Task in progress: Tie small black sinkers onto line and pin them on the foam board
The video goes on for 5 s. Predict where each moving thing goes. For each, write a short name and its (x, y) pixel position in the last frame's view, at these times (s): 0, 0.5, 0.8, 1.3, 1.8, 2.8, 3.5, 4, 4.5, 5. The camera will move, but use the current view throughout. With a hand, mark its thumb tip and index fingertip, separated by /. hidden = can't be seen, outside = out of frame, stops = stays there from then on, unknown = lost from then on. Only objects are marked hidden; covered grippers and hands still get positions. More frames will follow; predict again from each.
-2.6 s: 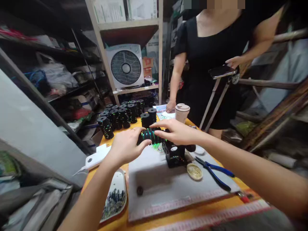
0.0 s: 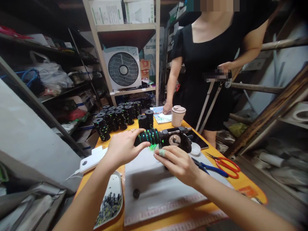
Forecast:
left hand: (149, 142)/(144, 131) (153, 141)/(144, 132) (154, 142)/(146, 129) (153, 141)/(146, 130) (154, 136)/(147, 131) (154, 139)/(144, 131) (153, 140)/(145, 130) (151, 136)/(146, 130) stops
right hand: (164, 161)/(152, 158) (177, 153)/(167, 148) (159, 140)/(150, 126) (158, 143)/(150, 136) (161, 135)/(153, 128) (152, 131)/(155, 134) (157, 130)/(160, 135) (157, 130)/(152, 132) (153, 138)/(148, 132) (153, 142)/(148, 131)

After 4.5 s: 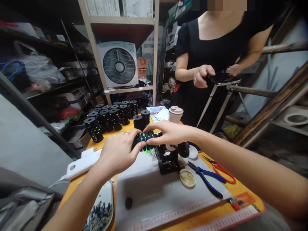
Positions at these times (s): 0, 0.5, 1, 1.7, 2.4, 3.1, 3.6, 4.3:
small black round nut: (128, 203) (128, 203) (128, 203) (128, 203) (104, 150) (108, 148) (103, 150) (106, 148)
row of black foam spools: (140, 140) (141, 140) (126, 147) (118, 148) stops
left hand: (144, 141)/(139, 136) (144, 142)/(140, 134) (77, 130)/(83, 124) (105, 181)/(106, 178) (95, 153)/(98, 149) (101, 149)/(96, 144) (92, 155)/(88, 146) (99, 149)/(99, 139)
right hand: (148, 142)/(143, 135) (148, 146)/(143, 134) (147, 141)/(141, 131) (99, 163)/(107, 150) (98, 163)/(103, 148) (101, 161)/(106, 150) (99, 162)/(105, 150) (99, 163)/(104, 150)

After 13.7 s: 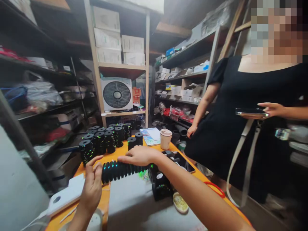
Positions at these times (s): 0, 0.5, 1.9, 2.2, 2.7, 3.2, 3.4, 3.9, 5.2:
thin clear fishing line: hidden hidden hidden hidden hidden (132, 179) (133, 178) (134, 179) (140, 190)
left hand: (103, 163)/(103, 157) (102, 163)/(105, 157) (97, 171)/(111, 163) (109, 175)/(117, 169) (120, 177)/(127, 175) (129, 180)/(132, 181) (130, 178)/(132, 184) (133, 175)/(137, 190) (134, 191)/(134, 212)
right hand: (118, 161)/(130, 165) (125, 166)/(127, 162) (157, 159)/(151, 148) (142, 191)/(148, 171) (136, 176)/(138, 170) (134, 174)/(134, 182) (136, 172)/(137, 185) (135, 175)/(137, 188) (143, 191)/(148, 212)

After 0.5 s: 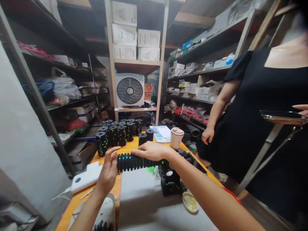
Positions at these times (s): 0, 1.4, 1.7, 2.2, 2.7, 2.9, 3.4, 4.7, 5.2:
thin clear fishing line: hidden hidden hidden hidden (144, 171) (145, 170) (146, 171) (152, 182) (160, 198)
left hand: (117, 153)/(119, 148) (113, 160)/(125, 154) (123, 164)/(131, 161) (133, 167)/(139, 167) (142, 171)/(144, 173) (143, 170)/(144, 176) (146, 168)/(149, 182) (147, 182)/(146, 201) (151, 184)/(153, 207)
right hand: (138, 158)/(139, 155) (171, 155)/(165, 144) (155, 183)/(159, 165) (148, 169)/(150, 164) (147, 167)/(146, 174) (149, 166)/(148, 177) (147, 168)/(148, 180) (156, 183)/(160, 204) (160, 210)/(158, 223)

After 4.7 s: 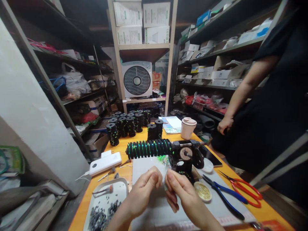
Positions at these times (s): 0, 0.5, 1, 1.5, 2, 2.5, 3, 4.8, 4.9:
thin clear fishing line: (163, 172) (171, 188) (150, 177) (148, 161) (148, 160) (147, 163) (143, 170) (154, 167) (157, 166)
left hand: (158, 172)/(157, 189) (162, 174)/(165, 196) (160, 181)/(160, 204) (129, 136)/(131, 133) (143, 138)/(144, 140) (146, 163)/(147, 165) (149, 177)/(148, 185) unknown
right hand: (167, 174)/(172, 193) (172, 199)/(170, 210) (151, 160)/(142, 163) (149, 160)/(152, 172) (148, 161)/(151, 173) (149, 162)/(150, 176) (143, 168)/(145, 183) (154, 169)/(155, 181) (158, 165)/(155, 180)

